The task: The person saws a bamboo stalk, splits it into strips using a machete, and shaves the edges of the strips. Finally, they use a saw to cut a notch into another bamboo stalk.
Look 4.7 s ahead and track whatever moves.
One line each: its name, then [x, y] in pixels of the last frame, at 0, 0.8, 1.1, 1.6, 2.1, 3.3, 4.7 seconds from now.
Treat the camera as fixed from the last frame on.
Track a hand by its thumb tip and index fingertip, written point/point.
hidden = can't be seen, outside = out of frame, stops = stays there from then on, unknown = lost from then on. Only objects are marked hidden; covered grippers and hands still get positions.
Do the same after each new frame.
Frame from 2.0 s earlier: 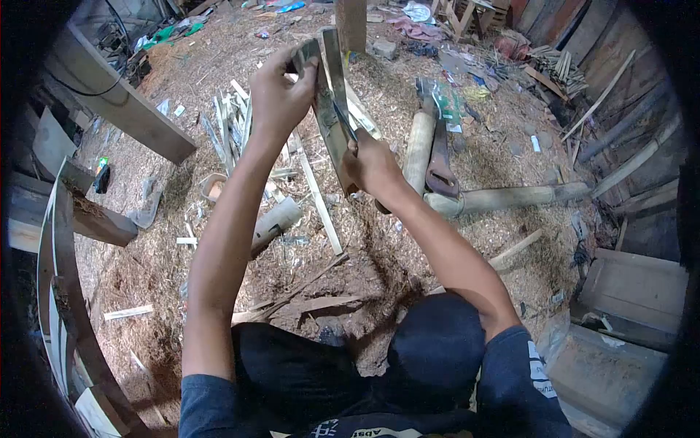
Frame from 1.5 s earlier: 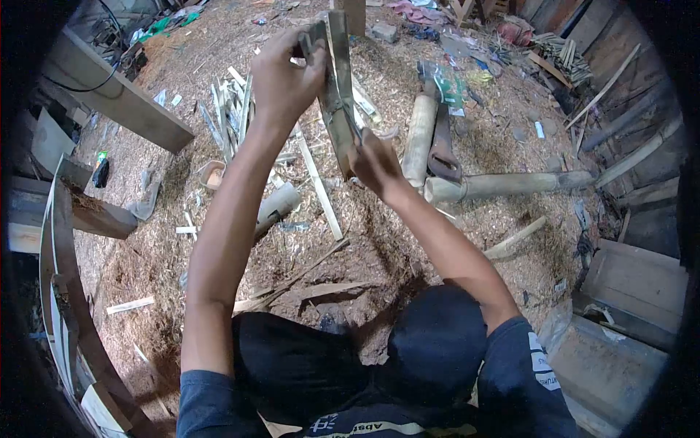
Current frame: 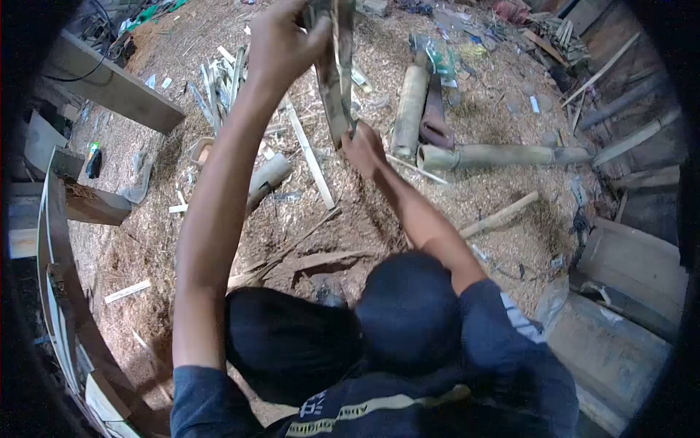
machete with black handle: [353, 128] [349, 132] [349, 57] [288, 4] [276, 9] [328, 53] [326, 94]
wide split bamboo slat: [332, 88] [295, 67] [296, 67] [294, 78] [297, 88] [318, 69] [308, 84]
left hand: [322, 18]/[314, 1] [270, 10]/[268, 16] [274, 12]/[274, 10] [281, 21]/[273, 23] [282, 27]/[273, 28] [309, 22]/[293, 9] [305, 17]/[297, 17]
right hand: [344, 131]/[352, 133] [348, 158]/[354, 161] [341, 99]/[352, 92] [298, 39]/[303, 5] [289, 48]/[294, 6] [343, 86]/[351, 74] [330, 115]/[336, 118]

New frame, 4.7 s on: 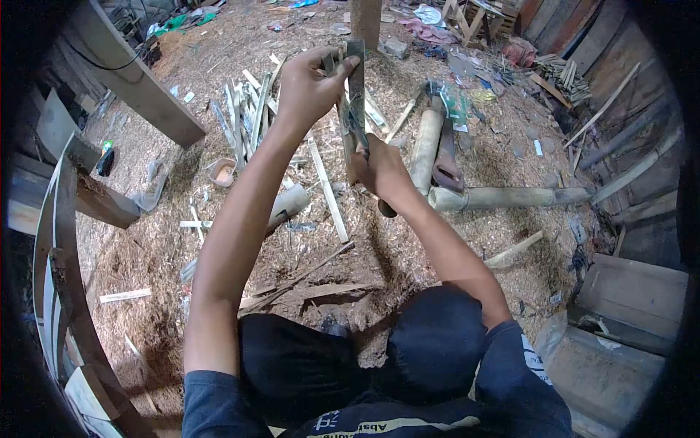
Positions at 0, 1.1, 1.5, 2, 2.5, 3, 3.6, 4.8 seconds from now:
machete with black handle: [359, 134] [384, 105] [382, 137] [398, 157] [404, 161] [392, 151] [364, 111] [374, 181]
wide split bamboo slat: [350, 123] [335, 117] [335, 107] [301, 128] [296, 133] [302, 130] [339, 118] [347, 175]
left hand: [355, 61]/[345, 59] [338, 118]/[340, 128] [340, 107]/[344, 119] [276, 115]/[287, 119] [262, 126]/[276, 124] [297, 99]/[304, 95] [350, 126]/[339, 118] [350, 189]/[339, 183]
right hand: [362, 153]/[366, 157] [378, 136]/[383, 136] [370, 163]/[378, 161] [385, 174]/[397, 181] [387, 166]/[388, 178] [380, 173]/[383, 184] [376, 156]/[381, 151] [381, 212]/[387, 209]

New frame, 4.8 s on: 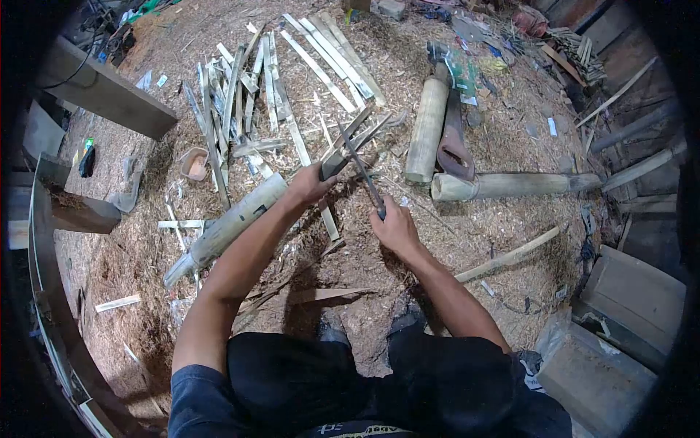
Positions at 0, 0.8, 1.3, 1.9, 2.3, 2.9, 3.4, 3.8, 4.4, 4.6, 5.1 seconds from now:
machete with black handle: [364, 175] [356, 204] [382, 230] stops
wide split bamboo slat: [334, 162] [240, 134] [312, 138] [306, 178] [303, 179] [416, 153] [409, 147] [405, 182] [394, 177] stops
hand saw with brown handle: [454, 140] [454, 140] [454, 140] [454, 140] [454, 140] [457, 138] [506, 187] [527, 218] [472, 204] [475, 199] [479, 219]
long thin bamboo strip: [352, 126] [330, 141] [330, 141] [368, 153] [358, 152] [363, 134] stops
left hand: [337, 179]/[324, 171] [186, 63]/[208, 71] [342, 97]/[325, 104] [293, 75]/[325, 97] [300, 54]/[324, 78] [421, 170]/[402, 144] [424, 158]/[403, 137] [464, 190]/[462, 158] [458, 185]/[442, 164] [459, 187]/[445, 160] [458, 187]/[441, 169]
right hand: [374, 209]/[383, 204] [361, 239]/[372, 206] [385, 203]/[398, 173] [327, 229]/[321, 216] [336, 231]/[334, 233] [450, 172]/[463, 163] [533, 219]/[518, 218] [520, 266]/[506, 268] [481, 246]/[473, 258] [481, 239]/[472, 250] [487, 248]/[474, 253]

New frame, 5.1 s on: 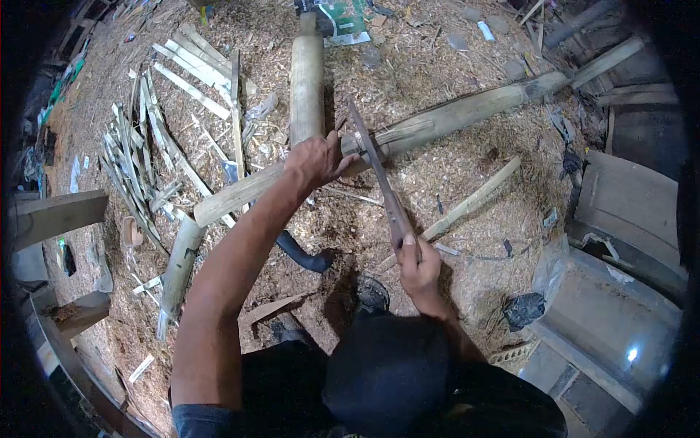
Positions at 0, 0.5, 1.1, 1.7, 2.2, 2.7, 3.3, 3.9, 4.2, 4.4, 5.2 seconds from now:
wide split bamboo slat: [273, 177] [273, 179] [270, 177] [270, 181] [269, 182] [278, 163] [290, 166] stops
hand saw with brown handle: [386, 192] [376, 163] [382, 202] [366, 156] [383, 198] [410, 147] [385, 169] [380, 163] [384, 177] [386, 177] [388, 191]
left hand: [354, 156]/[329, 141] [354, 155]/[326, 147] [355, 154]/[326, 146] [358, 159]/[328, 150] [354, 156]/[326, 149] [359, 157]/[337, 138] [367, 151]/[345, 122] [346, 142]/[342, 141] [350, 137]/[342, 145] [356, 142]/[346, 148] [349, 129]/[340, 139]
right hand: [403, 228]/[394, 234] [398, 208]/[391, 214] [404, 238]/[395, 247] [387, 191]/[383, 202] [406, 220]/[396, 234] [435, 189]/[421, 213] [402, 218]/[394, 237] [398, 210]/[391, 234] [401, 228]/[394, 251] [400, 221]/[394, 245] [399, 239]/[393, 257]

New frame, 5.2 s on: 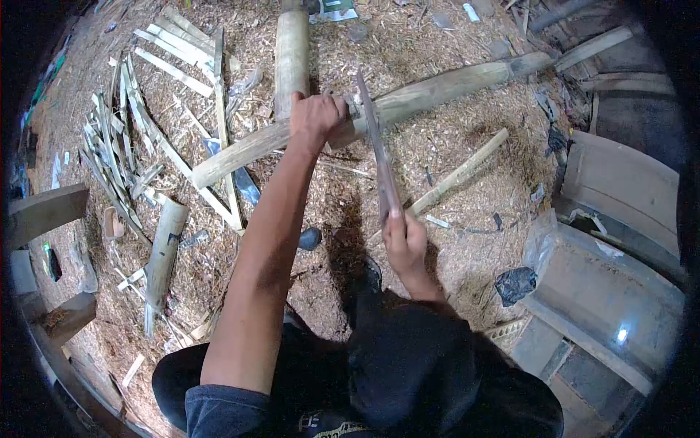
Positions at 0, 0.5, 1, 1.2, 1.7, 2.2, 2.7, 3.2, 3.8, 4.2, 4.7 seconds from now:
wide split bamboo slat: [271, 137] [273, 136] [276, 148] [269, 153] [292, 141] [203, 186] [179, 316] [189, 314] stops
hand saw with brown handle: [380, 157] [379, 157] [395, 122] [397, 145] [229, 339] stops
thick notched bamboo stalk: [163, 257] [163, 257] [163, 257] [163, 257] [163, 257] [163, 257] [163, 257] [163, 257] [158, 255] [147, 219] [139, 155]
left hand: [337, 99]/[327, 109] [335, 100]/[326, 112] [338, 105]/[328, 112] [337, 110]/[323, 105] [256, 175]/[248, 149] [193, 217]/[178, 199] [187, 336]/[170, 323] [175, 327]/[160, 319] [162, 297]/[138, 286] [153, 278]/[126, 268] [160, 244]/[134, 230]
right hand: [394, 206]/[387, 226] [398, 203]/[390, 230] [399, 165]/[394, 182] [378, 183]/[385, 191] [339, 163]/[347, 143] [241, 176]/[220, 153] [187, 308]/[180, 294] [168, 282]/[156, 273] [164, 249]/[143, 232] [144, 201]/[110, 178] [56, 77]/[81, 47]

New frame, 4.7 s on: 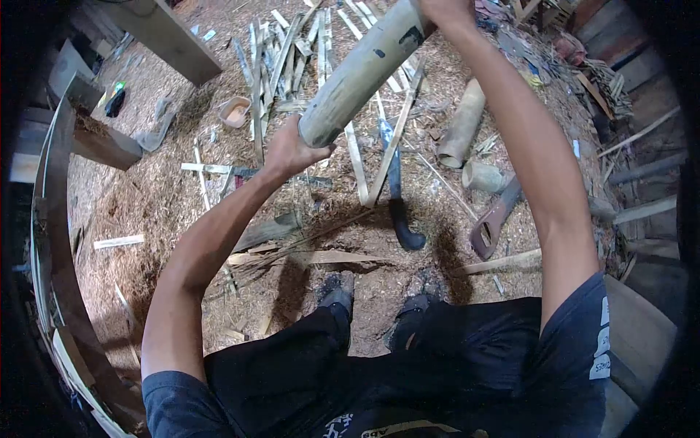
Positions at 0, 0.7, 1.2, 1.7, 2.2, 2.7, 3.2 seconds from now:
thick notched bamboo stalk: [352, 82] [347, 77] [327, 64] [368, 58] [355, 66] [359, 62] [359, 57]
left hand: [328, 151]/[302, 123] outside outside outside outside outside outside
right hand: outside outside outside outside outside outside [391, 212]/[410, 200]

